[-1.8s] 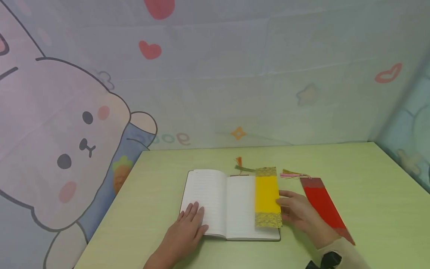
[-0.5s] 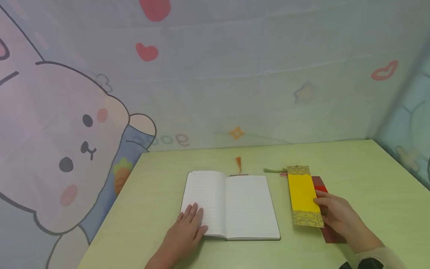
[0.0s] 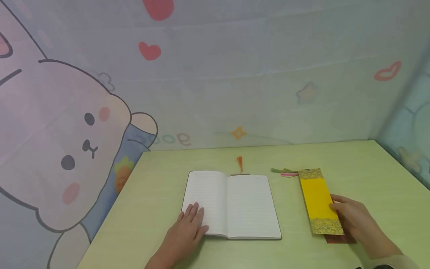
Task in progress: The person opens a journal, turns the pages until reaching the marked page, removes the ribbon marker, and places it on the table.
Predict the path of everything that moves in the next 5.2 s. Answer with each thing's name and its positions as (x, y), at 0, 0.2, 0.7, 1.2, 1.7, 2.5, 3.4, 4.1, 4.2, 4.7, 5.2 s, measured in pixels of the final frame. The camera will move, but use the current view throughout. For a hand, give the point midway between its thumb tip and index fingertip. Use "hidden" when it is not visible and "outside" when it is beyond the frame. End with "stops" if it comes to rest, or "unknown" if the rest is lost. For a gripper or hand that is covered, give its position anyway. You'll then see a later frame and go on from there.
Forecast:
yellow bookmark with green tassel: (319, 200) (322, 204) (325, 207) stops
right hand: (319, 195) (323, 197) (325, 198) (289, 197) (267, 212) (266, 213) (259, 196) (248, 195) (242, 198) (217, 208) (205, 209)

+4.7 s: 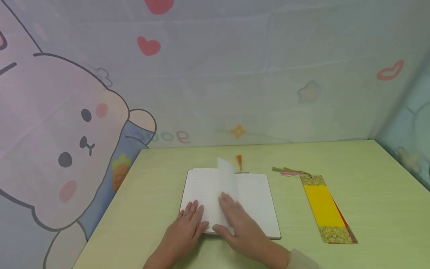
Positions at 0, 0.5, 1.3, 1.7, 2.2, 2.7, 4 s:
left hand: (204, 209) (201, 204) (203, 208) (200, 207) (196, 206) (193, 207) (194, 209)
right hand: (216, 207) (204, 209) (206, 206) (218, 203) (239, 202) (258, 200) (262, 208)

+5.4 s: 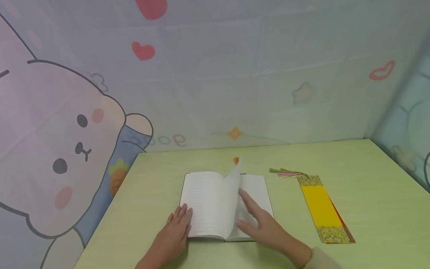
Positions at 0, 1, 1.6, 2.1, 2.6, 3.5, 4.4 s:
right hand: (235, 200) (213, 221) (211, 225) (225, 216) (246, 210) (260, 210) (245, 210)

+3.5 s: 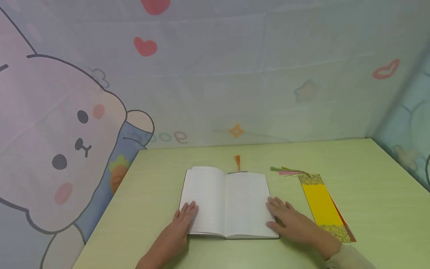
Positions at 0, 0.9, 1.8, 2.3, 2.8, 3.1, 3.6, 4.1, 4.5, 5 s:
left hand: (192, 209) (205, 213) (209, 208) (210, 209) (200, 200) (199, 199) (203, 206) (205, 207) stops
right hand: (261, 208) (246, 208) (241, 205) (236, 203) (234, 202) (240, 203) (245, 204) (249, 197) (250, 198) (243, 197)

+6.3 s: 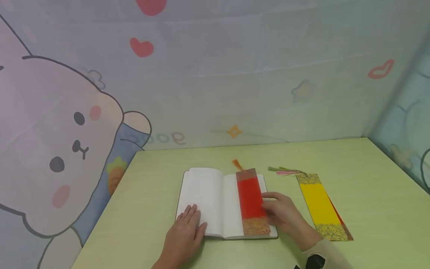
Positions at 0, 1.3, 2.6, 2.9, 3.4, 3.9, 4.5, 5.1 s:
journal with white lined pages: (224, 205) (225, 205) (225, 205) (225, 205) (226, 204) (227, 204) (227, 204) (246, 205)
red bookmark with orange tassel: (252, 202) (288, 202) (315, 203) (318, 204) stops
left hand: (201, 212) (202, 213) (198, 211) (191, 211) (184, 205) (175, 201) (182, 201) (228, 215)
right hand: (257, 195) (291, 196) (317, 196) (321, 196) (323, 195) (321, 197) (315, 197) (306, 197)

